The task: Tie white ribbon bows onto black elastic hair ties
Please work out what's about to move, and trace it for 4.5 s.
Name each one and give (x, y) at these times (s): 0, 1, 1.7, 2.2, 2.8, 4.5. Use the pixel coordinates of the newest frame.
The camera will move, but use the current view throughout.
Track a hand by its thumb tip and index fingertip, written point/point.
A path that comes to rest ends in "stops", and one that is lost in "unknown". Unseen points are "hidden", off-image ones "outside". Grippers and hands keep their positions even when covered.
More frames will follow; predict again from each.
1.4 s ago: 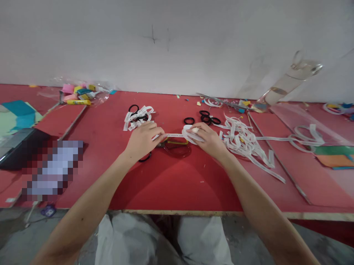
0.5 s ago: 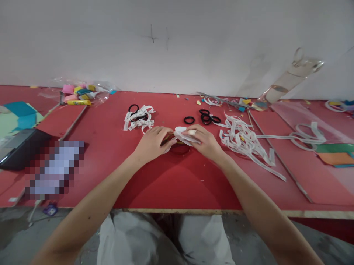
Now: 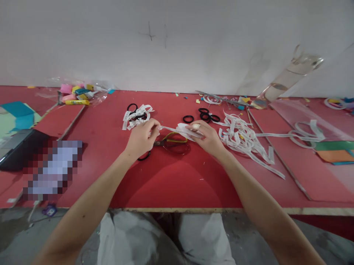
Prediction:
white ribbon spool: (188, 131) (180, 138) (180, 136) (180, 132) (175, 123) (175, 114)
scissors with yellow and red handles: (171, 143) (171, 143) (171, 143) (171, 143) (171, 143) (176, 151)
length of white printed ribbon: (168, 129) (143, 132) (136, 139) (136, 139) (135, 137) hidden
left hand: (158, 127)/(159, 131) (170, 138)/(171, 132) (169, 138)/(174, 131) (166, 136)/(171, 130) (160, 132)/(161, 132) unknown
right hand: (191, 133)/(185, 129) (190, 140)/(179, 137) (189, 140)/(179, 134) (192, 137)/(181, 133) (181, 132)/(175, 126) (173, 137)/(169, 154)

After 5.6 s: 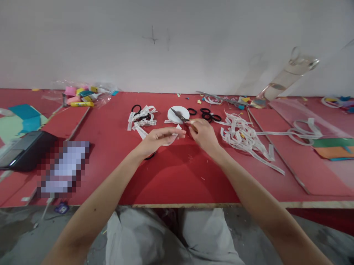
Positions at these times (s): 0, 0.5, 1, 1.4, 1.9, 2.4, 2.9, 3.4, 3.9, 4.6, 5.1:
length of white printed ribbon: (170, 138) (177, 130) (205, 135) (181, 136) (181, 137) (176, 140) (175, 135) (175, 141) (164, 141) (172, 134) (177, 131)
left hand: (176, 136)/(182, 136) (172, 134)/(177, 114) (172, 141)/(175, 139) (173, 135)/(173, 128) (175, 142)/(181, 140) (175, 139)/(183, 136) (170, 134)/(173, 136) (178, 140)/(180, 141) (161, 118)/(178, 135) (168, 127)/(170, 138) (173, 135)/(175, 136)
right hand: (189, 127)/(186, 122) (184, 132)/(174, 137) (267, 111)/(261, 108) (183, 132)/(181, 137) (180, 138)/(179, 142) (176, 142)/(168, 148) (178, 138)/(169, 147) (177, 141)/(167, 153) (170, 153)/(163, 162) (181, 141)/(177, 150) (187, 137)/(180, 143)

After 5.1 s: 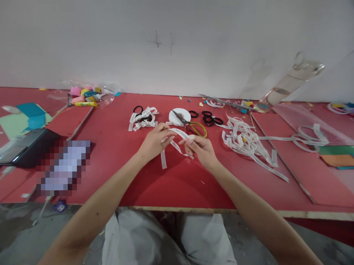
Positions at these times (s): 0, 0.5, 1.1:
length of white printed ribbon: (177, 133) (180, 138) (176, 142)
left hand: (173, 136)/(175, 138) (177, 139)/(180, 137) (177, 141)/(185, 137)
right hand: (187, 139)/(180, 145) (187, 139)/(177, 147) (178, 149)/(166, 158)

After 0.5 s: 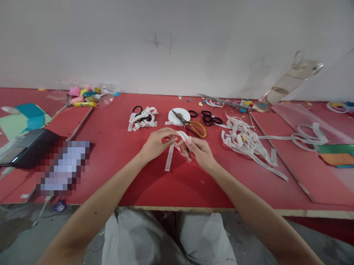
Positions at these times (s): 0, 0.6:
right hand: (186, 139)/(177, 146) (177, 149)/(166, 158)

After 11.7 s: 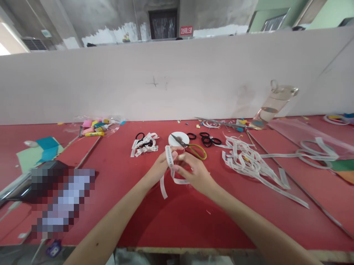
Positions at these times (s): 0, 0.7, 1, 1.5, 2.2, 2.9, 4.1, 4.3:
length of white printed ribbon: (170, 163) (185, 166) (192, 168) (184, 176) (176, 176) (167, 165) (169, 174) (171, 177)
left hand: (178, 152)/(184, 150) (176, 159)/(180, 160) (179, 170)/(178, 169) (175, 167)/(181, 165) (172, 150)/(182, 148) (161, 148)/(188, 161) (172, 170)/(202, 163) (177, 189)/(203, 166)
right hand: (174, 164)/(174, 164) (192, 177)/(189, 187) (201, 179)/(197, 190) (200, 193)/(193, 200) (188, 198)/(187, 208) (181, 167)/(184, 174) (188, 166)/(184, 167) (189, 166)/(181, 164)

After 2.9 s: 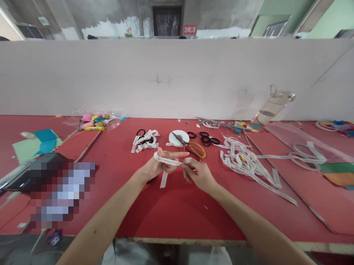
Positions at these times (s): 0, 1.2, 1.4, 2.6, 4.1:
length of white printed ribbon: (168, 161) (169, 170) (172, 173) (172, 173) (180, 160)
left hand: (163, 144)/(188, 158) (174, 165)/(202, 160) (179, 183)/(203, 164) (176, 157)/(205, 192) (181, 158)/(185, 154)
right hand: (181, 164)/(183, 171) (188, 163)/(183, 164) (189, 164)/(181, 162) (187, 162)/(181, 160) (183, 162)/(181, 157)

